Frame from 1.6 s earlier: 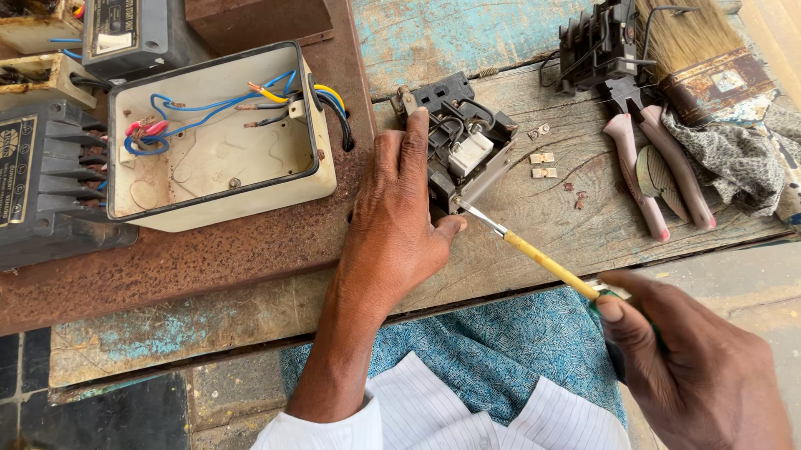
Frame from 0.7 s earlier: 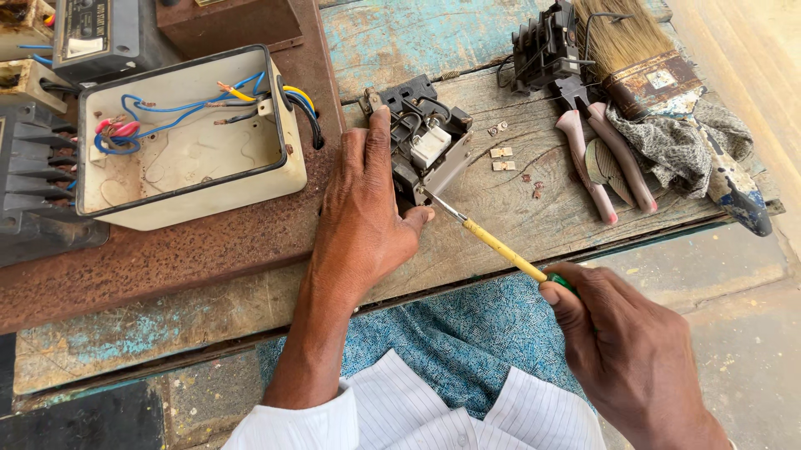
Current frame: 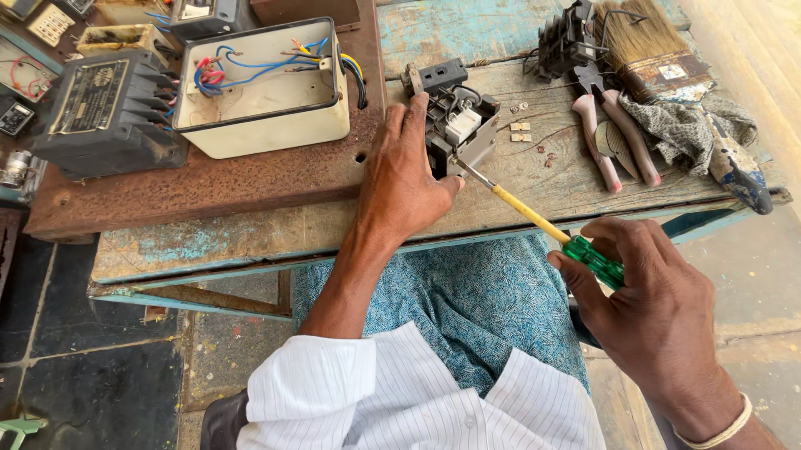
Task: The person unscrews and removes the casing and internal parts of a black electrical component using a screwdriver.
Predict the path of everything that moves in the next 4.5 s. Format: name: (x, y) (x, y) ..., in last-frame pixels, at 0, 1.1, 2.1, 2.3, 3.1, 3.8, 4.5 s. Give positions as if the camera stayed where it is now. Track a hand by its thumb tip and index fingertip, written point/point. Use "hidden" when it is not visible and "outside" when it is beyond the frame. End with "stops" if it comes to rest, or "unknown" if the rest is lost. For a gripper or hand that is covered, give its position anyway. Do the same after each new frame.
green-handled screwdriver with yellow shaft: (551, 230) (548, 258) (537, 260) (540, 258) (536, 250) (548, 256) (542, 254)
black electrical component with metal casing and white block: (456, 119) (454, 139) stops
left hand: (460, 181)/(420, 93) (463, 211)/(416, 108) (454, 208)/(410, 107) (459, 212)/(411, 108) stops
right hand: (559, 259)/(591, 228) (576, 277)/(580, 257) (549, 292)/(560, 260) (556, 286)/(563, 254) (549, 283)/(548, 243) (558, 286)/(590, 244) (557, 276)/(571, 249)

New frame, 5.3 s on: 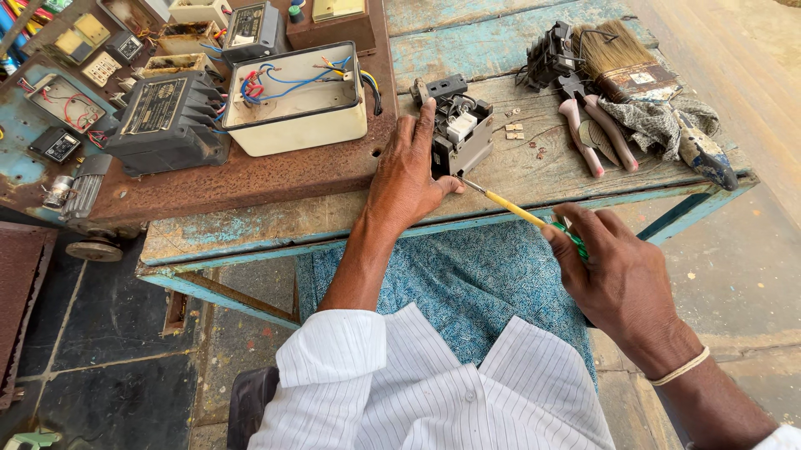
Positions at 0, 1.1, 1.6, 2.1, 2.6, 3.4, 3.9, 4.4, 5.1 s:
green-handled screwdriver with yellow shaft: (531, 217) (529, 218) (526, 222) (525, 222) (524, 220) (524, 220) (518, 235) (551, 203) (554, 204)
left hand: (465, 195)/(426, 98) (463, 192)/(423, 97) (465, 198)/(423, 98) (463, 179)/(426, 98) (445, 176)/(425, 97) (444, 175)/(426, 97) (453, 173)/(426, 100) (477, 167)/(455, 69) (489, 153)/(474, 84)
right hand: (548, 237)/(558, 218) (529, 251)/(564, 225) (534, 249)/(558, 228) (542, 242)/(549, 233) (530, 251)/(563, 221) (524, 253)/(568, 231) (533, 240)/(550, 245) (572, 218)/(575, 231) (578, 211)/(575, 256)

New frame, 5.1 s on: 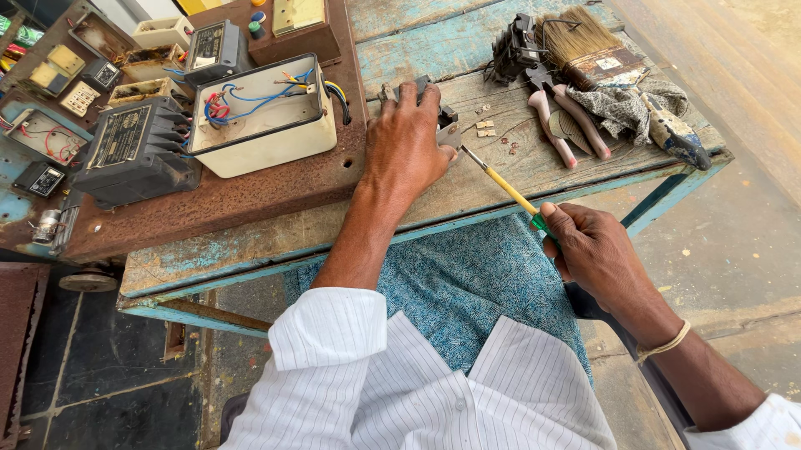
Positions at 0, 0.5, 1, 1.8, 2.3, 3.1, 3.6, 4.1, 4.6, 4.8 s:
right hand: (544, 206)/(547, 251) (545, 204)/(537, 232) (537, 210)/(525, 201) (535, 208)/(546, 206) (523, 217)/(552, 180) (533, 213)/(552, 204) (528, 214)/(547, 199) (533, 218)/(549, 196) (533, 209)/(544, 203) (528, 219)/(557, 186)

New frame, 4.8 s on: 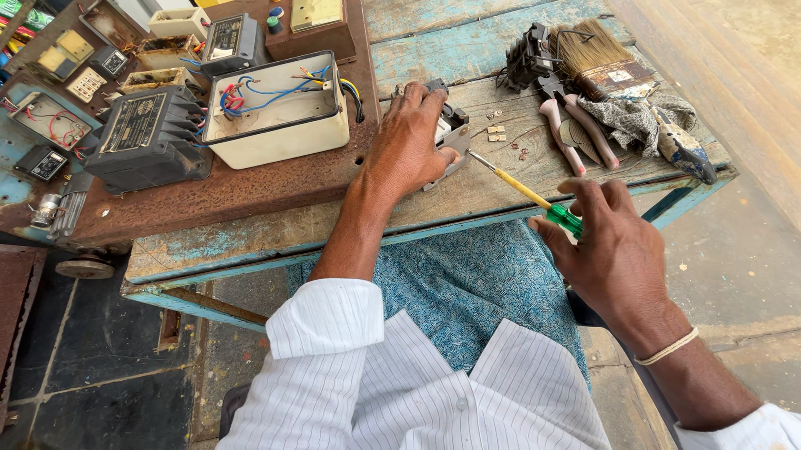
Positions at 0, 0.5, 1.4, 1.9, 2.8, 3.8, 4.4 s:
green-handled screwdriver with yellow shaft: (532, 195) (531, 195) (531, 202) (529, 201) (535, 190) (538, 190) (536, 179)
left hand: (456, 157)/(440, 93) (458, 156)/(439, 95) (470, 150)/(446, 98) (465, 150)/(446, 96) (474, 147)/(449, 105) stops
right hand: (538, 223)/(568, 192) (543, 215)/(560, 207) (541, 218)/(561, 210) (533, 227)/(562, 193) (548, 211)/(562, 203) (561, 194)/(534, 195) (542, 203)/(554, 174)

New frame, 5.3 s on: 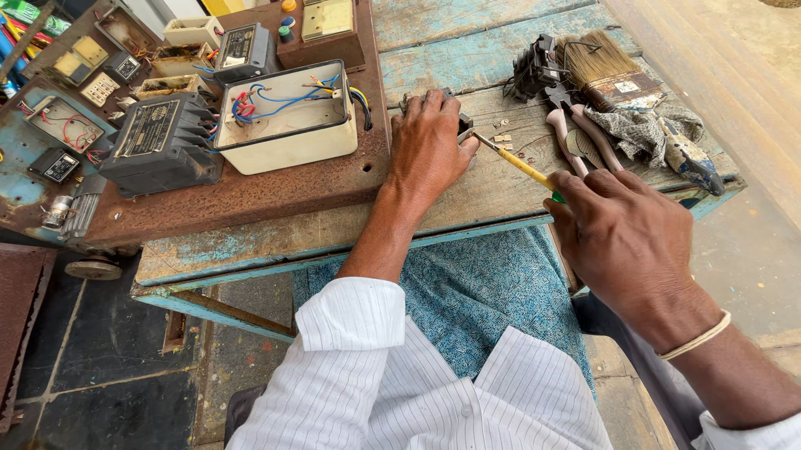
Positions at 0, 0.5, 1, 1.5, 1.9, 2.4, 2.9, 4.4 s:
right hand: (544, 201)/(551, 179) (554, 200)/(565, 169) (557, 212)/(573, 195) (551, 207)/(567, 181) (546, 215)/(573, 173) (555, 201)/(566, 182) (544, 209)/(572, 166) (560, 201)/(567, 190)

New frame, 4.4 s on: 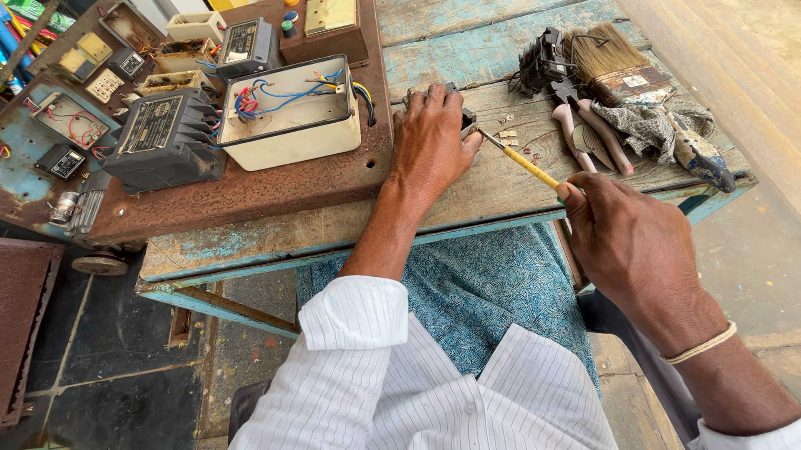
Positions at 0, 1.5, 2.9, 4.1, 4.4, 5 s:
green-handled screwdriver with yellow shaft: (548, 180) (552, 177) (551, 176) (549, 175) (549, 175) (564, 171)
right hand: (564, 198)/(572, 187) (556, 196)/(573, 182) (564, 195)/(575, 183) (552, 198)/(574, 175) (554, 199)/(576, 176) (574, 198)/(597, 185)

